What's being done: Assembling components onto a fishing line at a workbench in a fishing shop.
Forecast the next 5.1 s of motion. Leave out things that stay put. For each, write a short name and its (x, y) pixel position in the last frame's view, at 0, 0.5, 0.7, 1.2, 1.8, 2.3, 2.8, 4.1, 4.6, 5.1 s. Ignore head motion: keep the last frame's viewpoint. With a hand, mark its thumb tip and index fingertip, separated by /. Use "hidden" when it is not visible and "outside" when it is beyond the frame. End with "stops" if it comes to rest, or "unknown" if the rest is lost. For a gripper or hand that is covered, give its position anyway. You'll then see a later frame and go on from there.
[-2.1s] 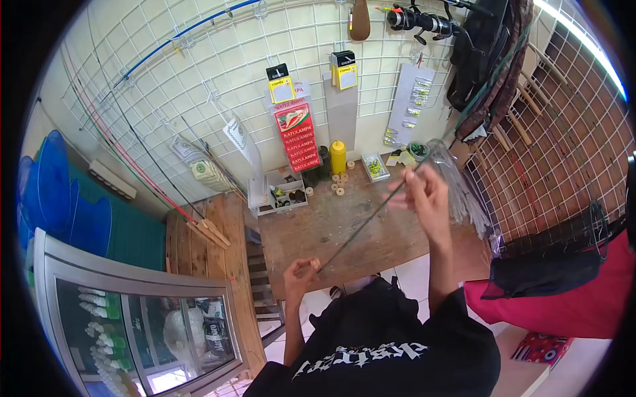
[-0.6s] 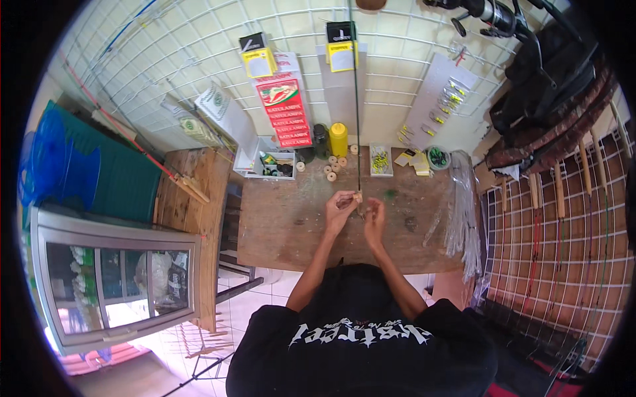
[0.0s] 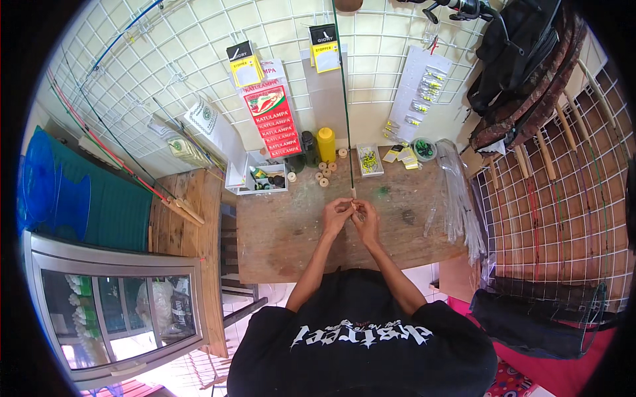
green fishing rod with wooden handle and spool: (348, 129) (352, 137) stops
right hand: (352, 212)/(355, 201) (356, 214)/(356, 205) (356, 212)/(355, 206) (357, 212)/(356, 203) (360, 206)/(358, 203) stops

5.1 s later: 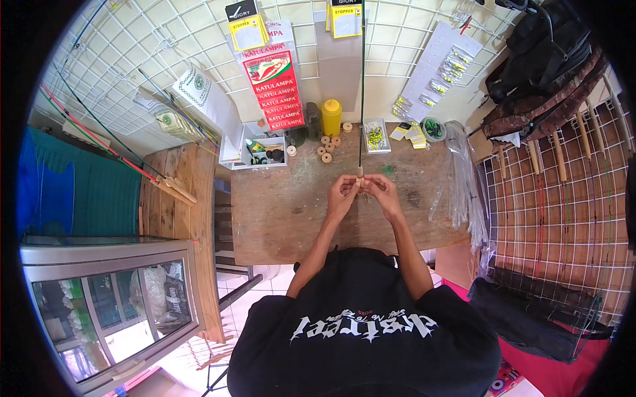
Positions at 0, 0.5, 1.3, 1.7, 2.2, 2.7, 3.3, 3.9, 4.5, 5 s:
left hand: (359, 184)/(357, 178) (361, 182)/(358, 178) (361, 182)/(359, 178) (361, 181)/(358, 177) (361, 182)/(358, 177) (362, 183)/(359, 178) (360, 180)/(355, 172) (363, 181)/(359, 164) (361, 180)/(353, 160) (359, 177)/(355, 161)
right hand: (367, 183)/(366, 177) (368, 200)/(372, 197) (371, 192)/(372, 190) (375, 197)/(378, 196) (383, 184)/(381, 178) (363, 197)/(371, 166) (360, 191)/(363, 162) (358, 187)/(361, 165) (358, 187)/(366, 171) (358, 183)/(364, 171)

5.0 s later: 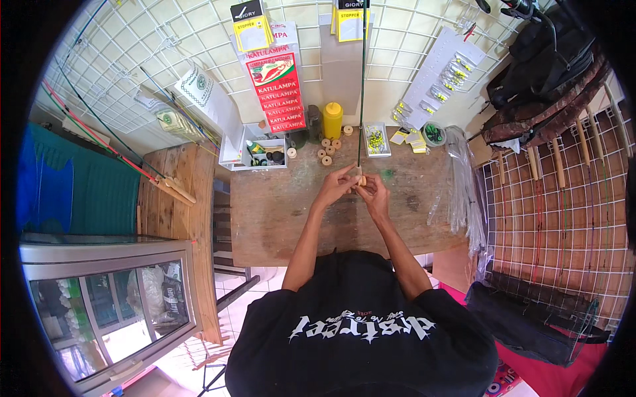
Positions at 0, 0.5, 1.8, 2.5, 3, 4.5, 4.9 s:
left hand: (359, 180)/(354, 165) (357, 179)/(352, 161) (354, 176)/(351, 165) (354, 177)/(351, 166) (343, 175)/(347, 169) (356, 203)/(354, 187) (356, 201)/(349, 183)

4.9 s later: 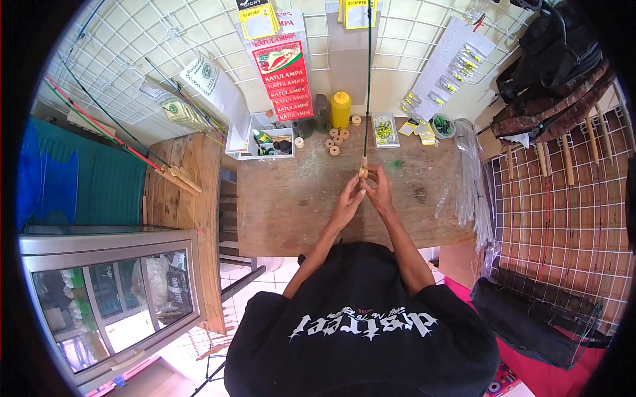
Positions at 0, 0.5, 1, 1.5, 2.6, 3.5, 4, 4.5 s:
green fishing rod with wooden handle and spool: (368, 104) (351, 108) (358, 108) (414, 120) (408, 125) (381, 115) (321, 82) (288, 59)
left hand: (363, 192)/(357, 174) (345, 179)/(351, 171) (356, 176)/(358, 172) (360, 191)/(355, 181) (355, 193)/(352, 180) (352, 199)/(345, 178) (337, 176)/(335, 164) (316, 178)/(312, 171)
right hand: (361, 178)/(366, 167) (359, 182)/(364, 171) (365, 181)/(369, 166) (361, 182)/(359, 176) (364, 187)/(360, 179) (359, 194)/(356, 186) (344, 198)/(339, 192) (323, 194)/(320, 190)

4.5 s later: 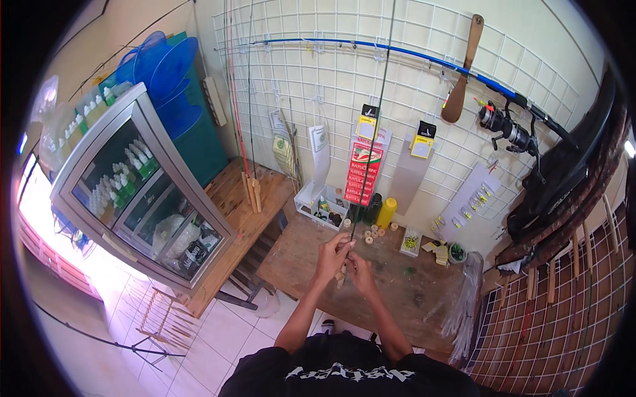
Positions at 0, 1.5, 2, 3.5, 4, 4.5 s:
green fishing rod with wooden handle and spool: (371, 159) (249, 104) (251, 99) (234, 137) (233, 145) (233, 145)
left hand: (351, 242)/(350, 238) (237, 160)/(237, 159) (241, 155)/(240, 154) (239, 178)/(230, 168) (254, 213)/(252, 204) (282, 215)/(282, 209)
right hand: (348, 260)/(348, 256) (243, 183)/(242, 171) (244, 182)/(247, 167) (295, 182)/(300, 181) (294, 182)/(299, 181) (303, 184)/(306, 183)

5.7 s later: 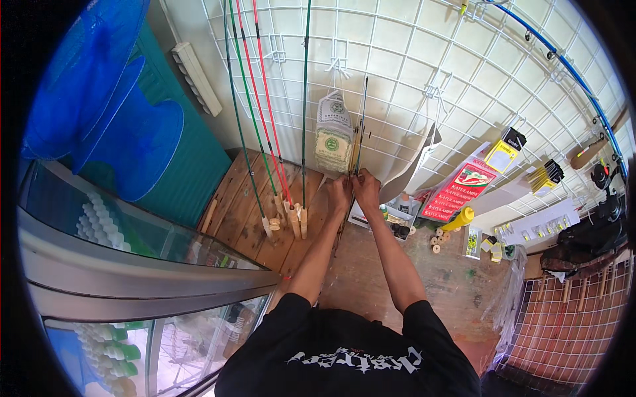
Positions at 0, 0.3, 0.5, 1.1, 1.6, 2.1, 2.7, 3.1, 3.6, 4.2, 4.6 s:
pale yellow fishing rod: (352, 164) (352, 164) (352, 167) (339, 195) (355, 192) (355, 199) (394, 208) (376, 202) (426, 227) (491, 234) (507, 226)
left hand: (350, 179)/(349, 179) (348, 183)/(349, 181) (347, 188)/(346, 186) (340, 211)/(338, 210) (354, 211)/(353, 203) (343, 233)/(332, 215) (347, 269)/(346, 263) (323, 284)/(324, 277) (356, 296)/(354, 286) (442, 278)/(443, 269) (464, 266)/(467, 257)
right hand: (354, 175)/(357, 174) (358, 175)/(362, 177) (357, 176)/(361, 177) (351, 183)/(360, 170) (338, 235)/(338, 226) (350, 207)/(351, 206) (436, 163)/(428, 154) (421, 194)/(414, 187) (516, 205)/(500, 174) (526, 233)/(527, 216) (534, 227)/(532, 218)

